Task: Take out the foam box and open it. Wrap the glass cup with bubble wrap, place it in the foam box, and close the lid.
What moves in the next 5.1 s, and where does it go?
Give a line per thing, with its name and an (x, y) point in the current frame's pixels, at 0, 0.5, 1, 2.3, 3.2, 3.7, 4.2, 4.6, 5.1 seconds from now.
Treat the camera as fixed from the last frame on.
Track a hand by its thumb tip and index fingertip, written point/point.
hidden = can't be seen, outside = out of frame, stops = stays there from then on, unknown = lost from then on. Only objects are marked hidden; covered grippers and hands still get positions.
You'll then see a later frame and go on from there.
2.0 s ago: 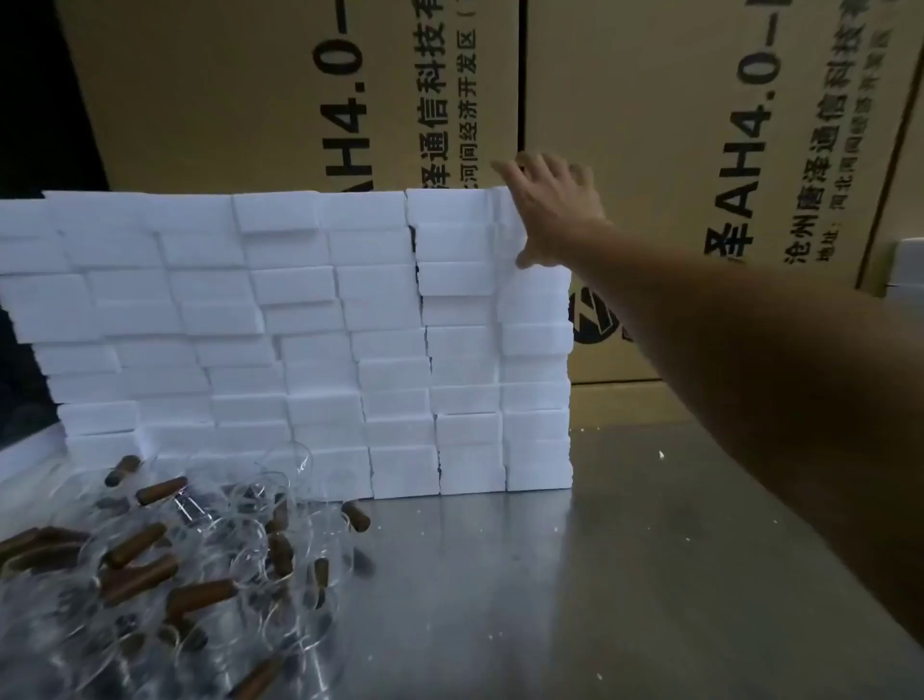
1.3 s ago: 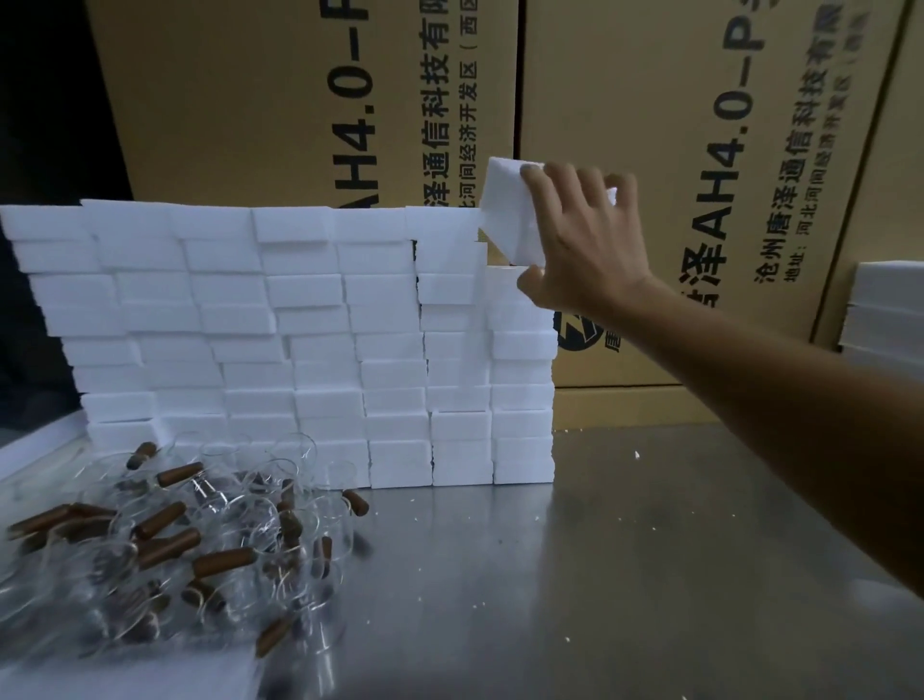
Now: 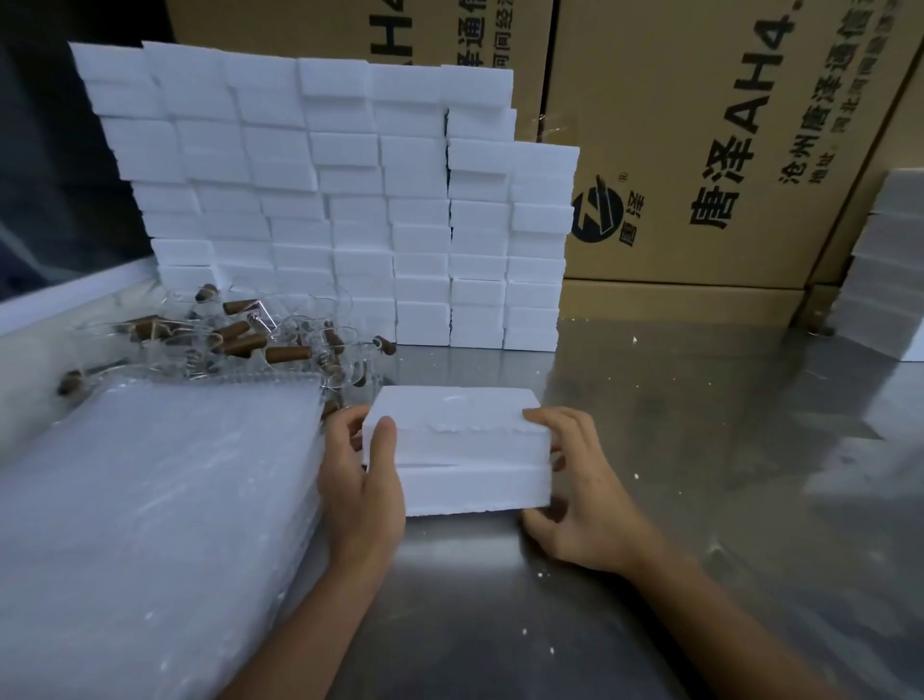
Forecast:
white foam box base: (469, 488) (483, 545) stops
white foam box lid: (459, 423) (476, 416) (476, 444) (479, 468) stops
glass cup with wooden handle: (319, 355) (319, 355) (319, 355) (321, 353) (475, 381) (509, 461) (487, 431) (475, 421) (501, 407)
left hand: (382, 420)/(373, 410) (400, 421)/(410, 413) (410, 445)/(394, 450) (411, 441)/(406, 431) (451, 421)/(434, 398) (534, 519)/(518, 412) (496, 473)/(489, 370) (485, 458)/(462, 375) (406, 419)/(426, 320)
right hand: (526, 510)/(523, 417) (533, 451)/(547, 394) (523, 459)/(534, 438) (323, 356)/(325, 316) (464, 390)/(489, 416) (486, 448)/(535, 486) (507, 423)/(504, 394) (490, 451)/(510, 369) (505, 449)/(527, 370)

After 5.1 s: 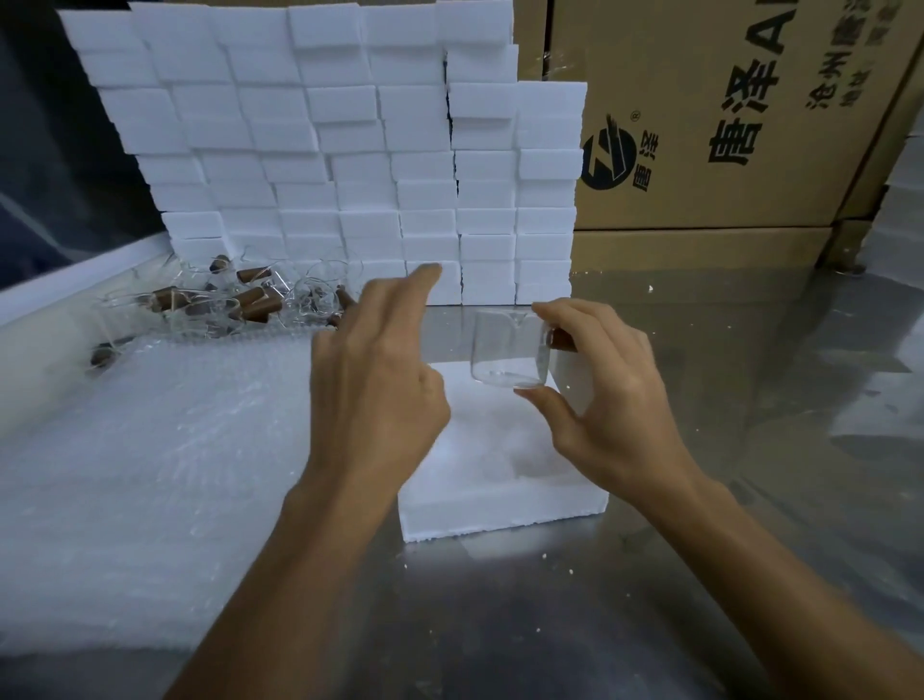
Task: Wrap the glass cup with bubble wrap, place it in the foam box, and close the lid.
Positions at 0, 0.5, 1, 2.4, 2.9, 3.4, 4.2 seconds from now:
glass cup with wooden handle: (513, 348) (502, 354) (565, 326) (572, 352) (576, 350) (588, 352) (503, 329)
bubble wrap sheet: (166, 469) (165, 461) (392, 238) (470, 318) (493, 334) (522, 317) (497, 277)
left hand: (419, 360)/(433, 260) (299, 378)/(278, 376) (397, 337)/(411, 335) (508, 369)/(456, 403) (431, 348)/(412, 365) (444, 379)/(468, 412) (485, 404)/(472, 291)
right hand: (519, 388)/(537, 307) (508, 395)/(530, 317) (532, 368)/(599, 340) (524, 342)/(549, 362) (535, 374)/(562, 367) (551, 371)/(565, 358) (540, 336)/(533, 349)

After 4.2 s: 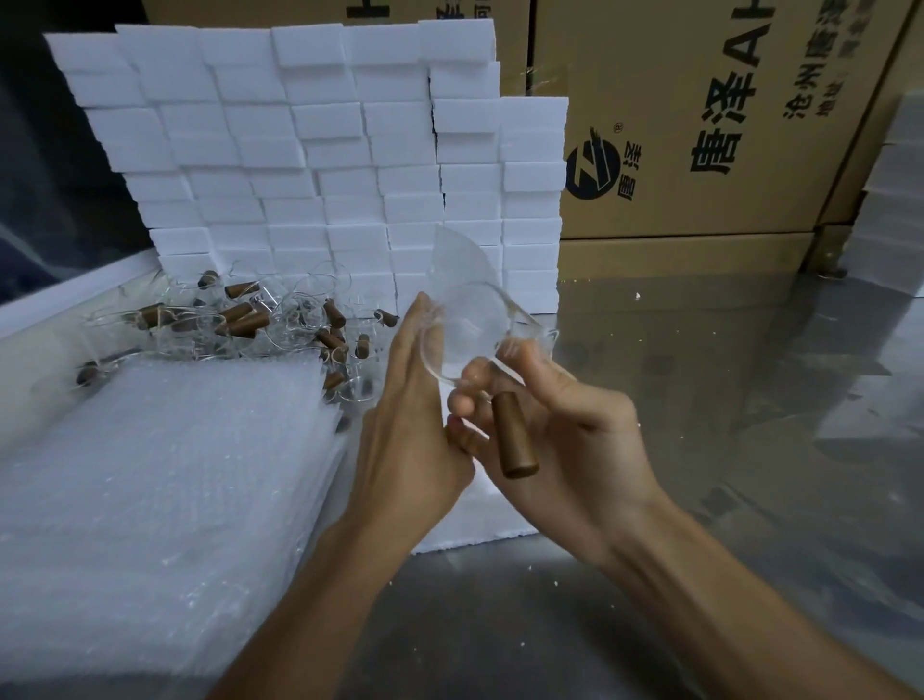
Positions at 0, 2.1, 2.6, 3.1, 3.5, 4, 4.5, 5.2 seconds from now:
glass cup with wooden handle: (476, 346) hidden (451, 394) (402, 378) (390, 373) (491, 402) (483, 423) (459, 422)
bubble wrap sheet: (469, 296) (518, 409) (540, 428) (463, 363) (448, 313) (531, 324) (519, 352) (470, 352)
left hand: (467, 418)/(451, 307) (465, 372)/(422, 328) (500, 393)/(449, 339) (423, 343)/(412, 329) (384, 328)/(396, 313) (504, 388)/(454, 349) (477, 363)/(477, 356) (400, 341)/(439, 342)

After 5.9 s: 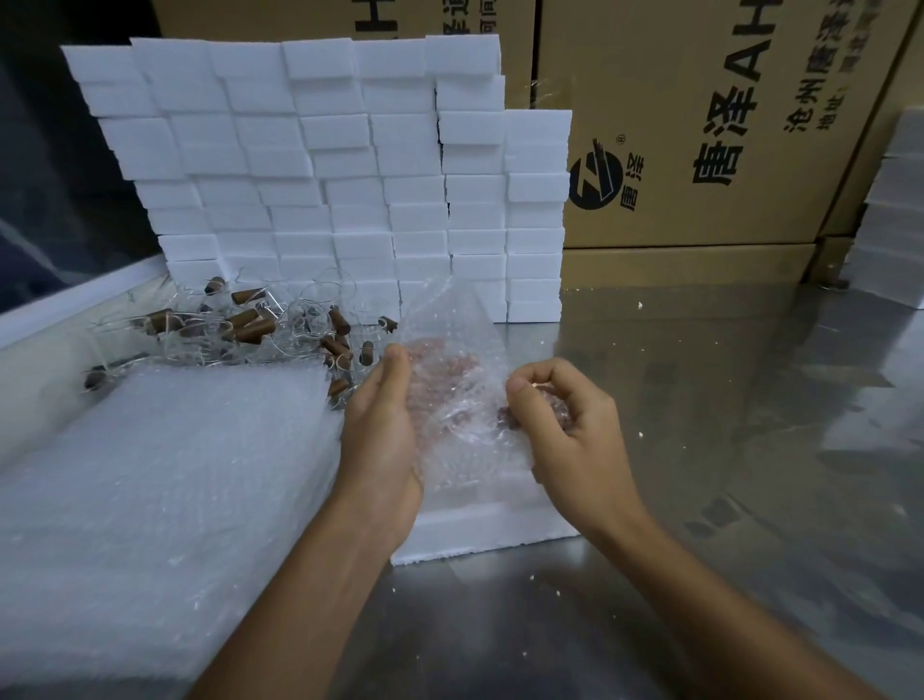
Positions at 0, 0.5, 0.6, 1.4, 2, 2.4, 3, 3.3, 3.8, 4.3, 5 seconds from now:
glass cup with wooden handle: (469, 426) (497, 423) (499, 422) (518, 410) (515, 393) (492, 412) (473, 427) (480, 418) (468, 420) (472, 420) (496, 406)
bubble wrap sheet: (462, 390) (489, 416) (496, 422) (523, 410) (515, 390) (492, 405) (473, 424) (480, 412) (468, 416) (472, 416) (496, 402)
left hand: (400, 342)/(446, 343) (452, 399)/(435, 336) (448, 401)/(454, 352) (563, 433)/(542, 427) (538, 392)/(476, 342) (535, 445)/(485, 404) (528, 467)/(492, 368) (529, 450)/(488, 361) (505, 455)/(473, 372) (530, 450)/(483, 382) (472, 372)/(489, 381)
right hand: (509, 380)/(508, 406) (545, 367)/(574, 429) (547, 366)/(570, 428) (576, 344)/(581, 403) (573, 328)/(571, 384) (524, 387)/(515, 357) (481, 418)/(506, 466) (467, 431)/(477, 426) (460, 435)/(488, 461) (474, 432)/(474, 444) (492, 422)/(482, 390)

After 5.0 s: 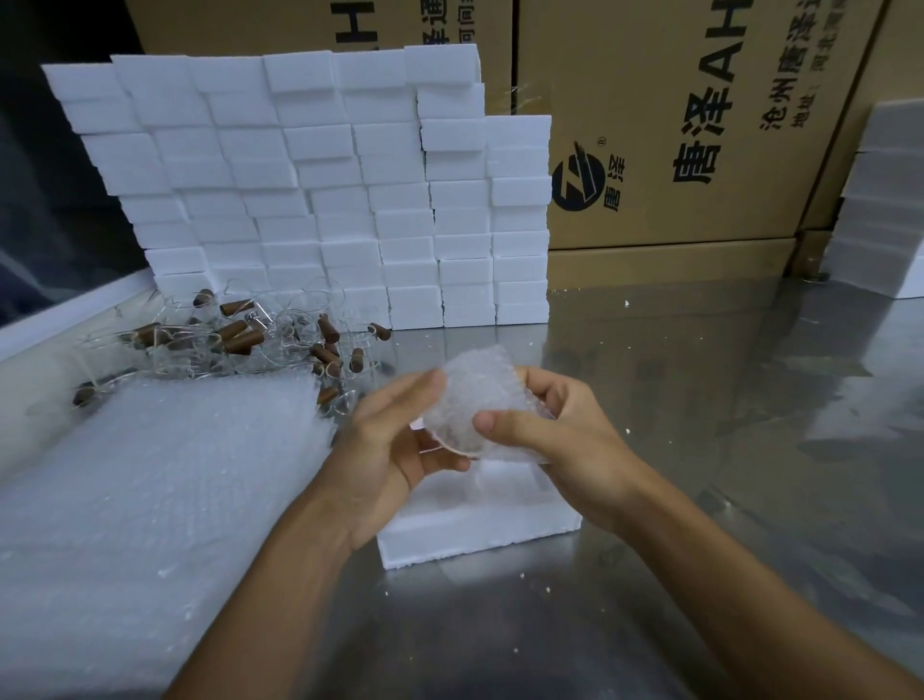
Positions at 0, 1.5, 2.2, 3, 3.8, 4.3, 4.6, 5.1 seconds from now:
white foam box lid: (472, 395) (472, 395) (472, 395) (472, 395) (458, 399) (456, 439) (468, 445) (461, 447)
glass cup with wooden handle: (479, 408) (444, 436) (454, 444) (448, 444) (464, 461) hidden hidden hidden
bubble wrap sheet: (479, 404) (448, 433) (458, 441) (455, 440) (464, 464) hidden hidden hidden
left hand: (454, 376)/(473, 384) (461, 468)/(431, 411) (466, 452)/(430, 401) (446, 443)/(425, 403) (408, 432)/(380, 367) (407, 437)/(397, 390) (422, 440)/(414, 392) (418, 439)/(415, 406)
right hand: (477, 424)/(467, 393) (474, 431)/(482, 385) (494, 439)/(501, 426) (505, 436)/(511, 411) (586, 378)/(570, 358) (559, 399)/(548, 386) (566, 400)/(552, 397) (550, 403)/(538, 394)

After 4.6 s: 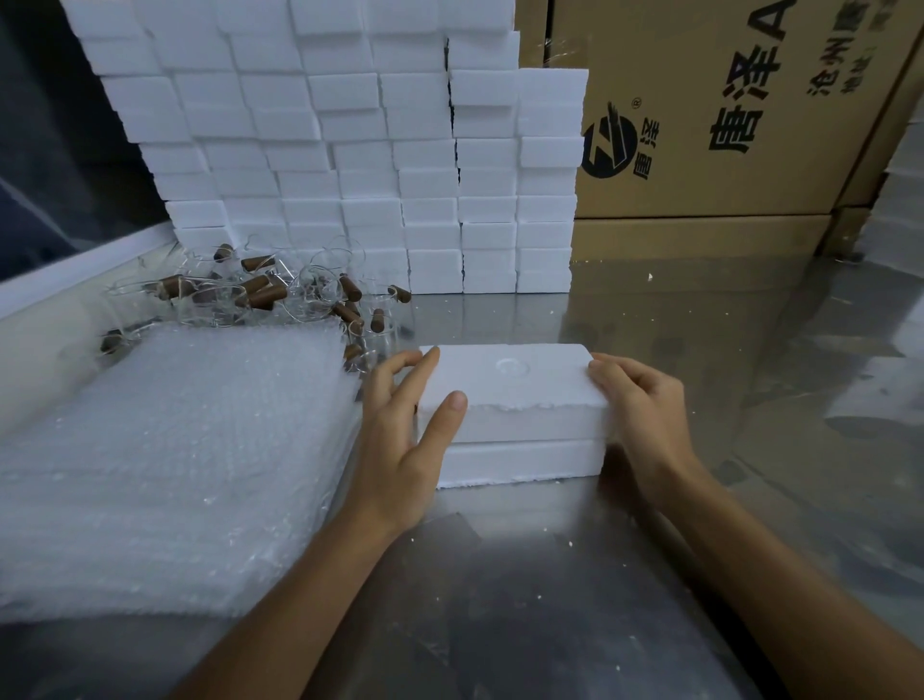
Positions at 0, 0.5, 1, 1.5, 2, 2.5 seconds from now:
white foam box base: (513, 459) (513, 459) (513, 459) (513, 459) (507, 458) (489, 447)
white foam box lid: (513, 390) (501, 393) (503, 397) (501, 395) (497, 392) (486, 382)
left hand: (454, 392)/(443, 348) (448, 394)/(443, 362) (444, 393)/(447, 362) (433, 393)/(430, 362) (482, 437)/(428, 359) (447, 417)/(409, 354)
right hand: (594, 363)/(581, 359) (578, 366)/(565, 357) (578, 373)/(560, 349) (570, 369)/(553, 341) (559, 400)/(546, 348) (542, 464)/(540, 357)

